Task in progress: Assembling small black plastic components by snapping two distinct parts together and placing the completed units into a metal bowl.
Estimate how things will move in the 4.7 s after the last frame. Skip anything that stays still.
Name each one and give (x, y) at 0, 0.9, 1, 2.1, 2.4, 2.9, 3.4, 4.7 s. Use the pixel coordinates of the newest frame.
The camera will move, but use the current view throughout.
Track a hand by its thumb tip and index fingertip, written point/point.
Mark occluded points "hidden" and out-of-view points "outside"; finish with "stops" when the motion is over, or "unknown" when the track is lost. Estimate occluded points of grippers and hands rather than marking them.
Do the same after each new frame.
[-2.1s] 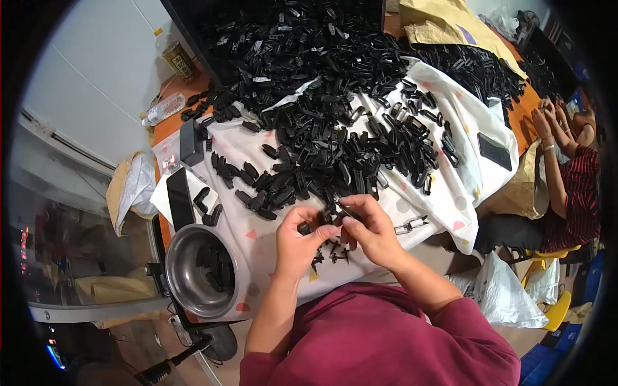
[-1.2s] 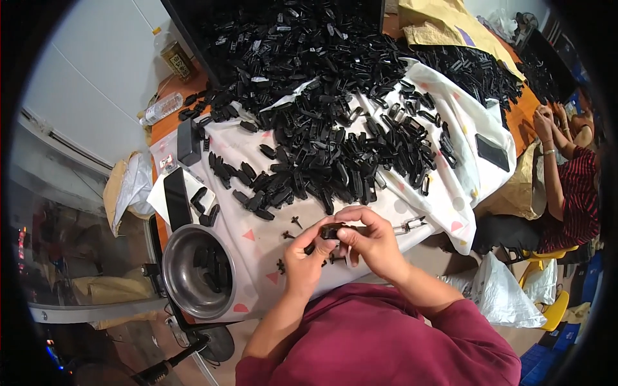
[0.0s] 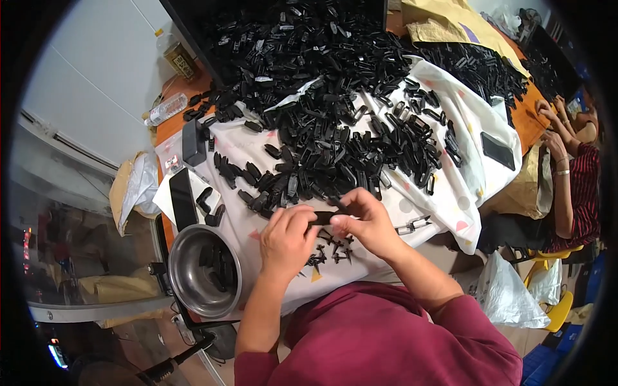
black plastic clip body: (321, 218) (316, 239) (322, 240) (290, 260) (287, 262) hidden hidden hidden
black plastic clip frame: (342, 208) (344, 234) (343, 238) (299, 259) (294, 263) hidden hidden hidden
black plastic clip body: hidden hidden hidden hidden hidden hidden (303, 205) (279, 212)
left hand: (314, 227)/(309, 217) (329, 245)/(319, 223) (333, 248)/(326, 223) (276, 266)/(282, 249) (277, 265)/(276, 254) (293, 188)/(284, 185) (309, 215)/(299, 197) (280, 208)/(276, 204)
right hand: (339, 214)/(347, 208) (354, 240)/(346, 223) (353, 242)/(344, 225) (300, 267)/(300, 249) (317, 260)/(315, 247) (355, 186)/(363, 182) (342, 198)/(341, 186) (324, 224)/(323, 216)

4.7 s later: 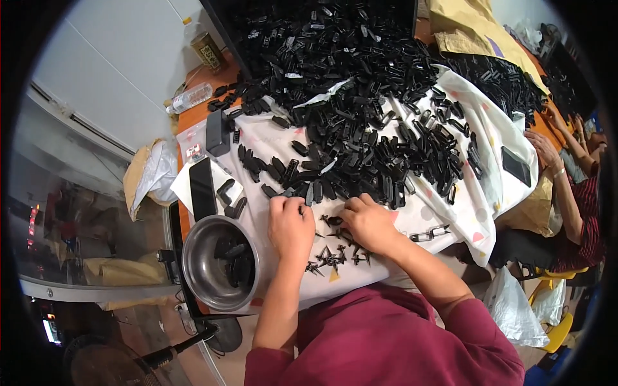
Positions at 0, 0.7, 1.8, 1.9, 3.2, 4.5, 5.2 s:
black plastic clip body: (301, 209) (335, 220) (340, 232) (339, 232) hidden hidden hidden
black plastic clip frame: hidden (356, 204) (350, 237) (350, 238) hidden hidden hidden
black plastic clip body: hidden hidden hidden hidden (321, 217) (326, 228) hidden
left hand: (303, 205)/(299, 201) (325, 219)/(331, 206) (340, 228)/(338, 214) (338, 228)/(336, 214) (315, 221)/(312, 217) (343, 232)/(338, 214) (278, 202)/(279, 200)
right hand: (346, 225)/(345, 217) (359, 216)/(352, 187) (357, 248)/(353, 231) (358, 245)/(354, 231) (366, 177)/(358, 162) (368, 234)/(352, 218) (353, 232)/(359, 222)

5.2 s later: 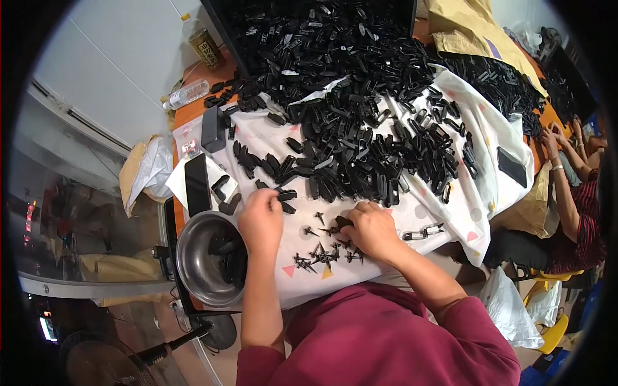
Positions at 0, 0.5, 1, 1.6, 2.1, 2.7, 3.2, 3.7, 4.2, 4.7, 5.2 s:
black plastic clip body: hidden hidden (289, 193) (309, 213) (319, 208) (223, 251) hidden hidden hidden hidden hidden
black plastic clip body: hidden hidden hidden (280, 207) (280, 207) (280, 207) (288, 202) (301, 221) (304, 221) (321, 221) (323, 214)
black plastic clip frame: hidden hidden hidden hidden hidden hidden hidden (311, 206) (329, 217) (335, 223) (333, 217)
left hand: (272, 199)/(272, 197) (290, 196)/(285, 196) (293, 197)/(282, 181) (316, 219)/(308, 202) (326, 214)/(319, 196) (231, 246)/(222, 237) (294, 211)/(288, 205) (294, 227)/(301, 209) (318, 226)/(309, 212) (329, 229)/(323, 214) (308, 211)/(317, 204)
right hand: (347, 230)/(353, 220) (351, 216)/(351, 200) (319, 171)/(317, 165) (336, 198)/(334, 204) (337, 209)/(335, 202) (327, 178)/(327, 167) (317, 170)/(320, 164) (324, 210)/(316, 201) (341, 225)/(331, 205) (348, 232)/(336, 216) (332, 225)/(331, 211)

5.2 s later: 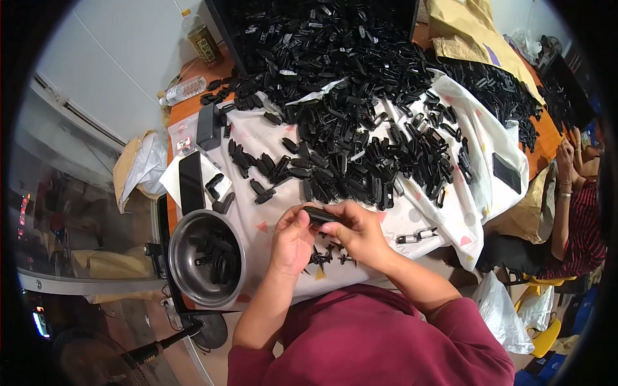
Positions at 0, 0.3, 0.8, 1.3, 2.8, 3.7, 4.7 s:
black plastic clip piece: (340, 219) (340, 219) (340, 219) (340, 219) (340, 219) (312, 222) hidden
black plastic clip body: hidden hidden (292, 203) (309, 203) hidden hidden hidden
black plastic clip frame: hidden hidden (338, 167) (327, 197) hidden hidden hidden
black plastic clip frame: hidden hidden hidden hidden hidden (352, 163) (329, 203)
left hand: (303, 212)/(312, 204) (285, 194)/(284, 187) (301, 203)/(293, 199) (319, 206)/(313, 192) (323, 214)/(324, 209) (319, 198)/(313, 186) (323, 213)/(316, 195)
right hand: (327, 226)/(326, 212) (332, 187)/(341, 175) (337, 172)/(334, 165) (337, 208)/(331, 194) (362, 159)/(360, 153) (347, 170)/(343, 151) (333, 197)/(333, 200)

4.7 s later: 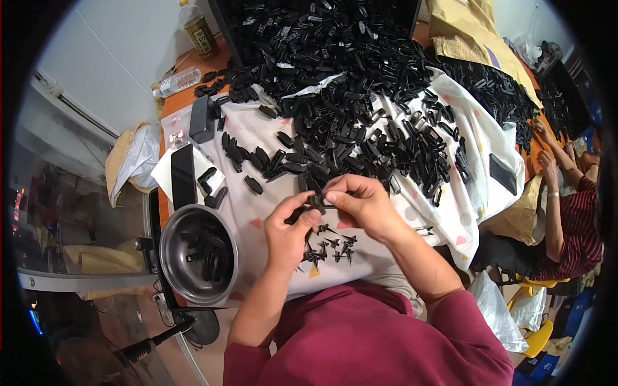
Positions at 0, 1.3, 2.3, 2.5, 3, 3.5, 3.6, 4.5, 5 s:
black plastic clip body: hidden (300, 182) (316, 203) (318, 204) (317, 211) (309, 224) (283, 214) hidden hidden
black plastic clip frame: hidden (343, 167) (331, 210) (336, 203) (328, 213) (315, 227) (285, 216) hidden hidden
left hand: (319, 209)/(313, 192) (303, 191)/(298, 193) (322, 213)/(316, 191) (321, 215)/(314, 193) (321, 220)/(318, 198) (290, 218)/(296, 211) (274, 200)/(277, 196) (272, 206)/(271, 197) (306, 232)/(306, 227)
right hand: (329, 194)/(330, 197) (346, 178)/(346, 164) (340, 216)/(332, 198) (344, 212)/(338, 191) (344, 224)/(333, 207) (326, 226)/(331, 208) (324, 205)/(333, 190) (325, 201)/(325, 197) (341, 206)/(335, 195)

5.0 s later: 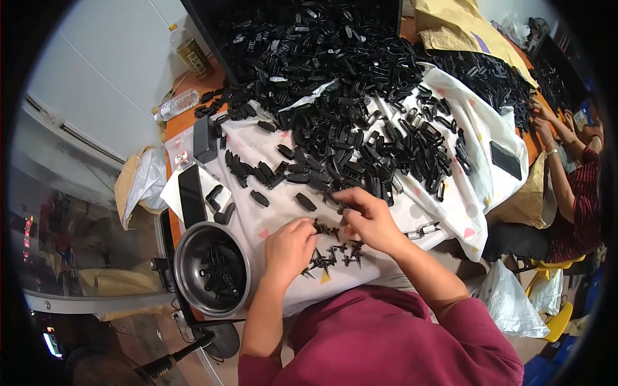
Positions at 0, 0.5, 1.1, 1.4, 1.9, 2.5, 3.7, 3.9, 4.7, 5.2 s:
black plastic clip body: (317, 228) (328, 236) (324, 232) (299, 220) hidden hidden hidden hidden hidden hidden
black plastic clip frame: (334, 201) (346, 232) (336, 234) (299, 223) hidden hidden hidden hidden hidden hidden
black plastic clip body: (305, 202) (305, 202) (305, 202) (305, 202) (313, 200) (316, 213) hidden hidden hidden hidden
black plastic clip frame: hidden hidden hidden hidden (355, 168) (331, 213) hidden hidden hidden hidden
black plastic clip body: hidden hidden hidden hidden hidden hidden hidden hidden (313, 209) (321, 222)
black plastic clip frame: hidden hidden hidden hidden hidden hidden hidden hidden (336, 207) (335, 221)
left hand: (314, 239)/(314, 235) (328, 241)/(325, 224) (312, 230)/(320, 223) (290, 201)/(291, 204) (316, 209)/(308, 197) (326, 221)/(315, 200) (238, 259)/(229, 251) (237, 241)/(231, 231) (311, 218)/(311, 201) (330, 233)/(318, 212)
right hand: (346, 210)/(339, 200) (347, 224)/(347, 226) (332, 242)/(336, 228) (355, 187)/(360, 180) (353, 183)/(348, 171) (339, 225)/(328, 200) (347, 224)/(353, 209) (377, 191)/(373, 185) (341, 210)/(340, 202) (343, 215)/(341, 215)

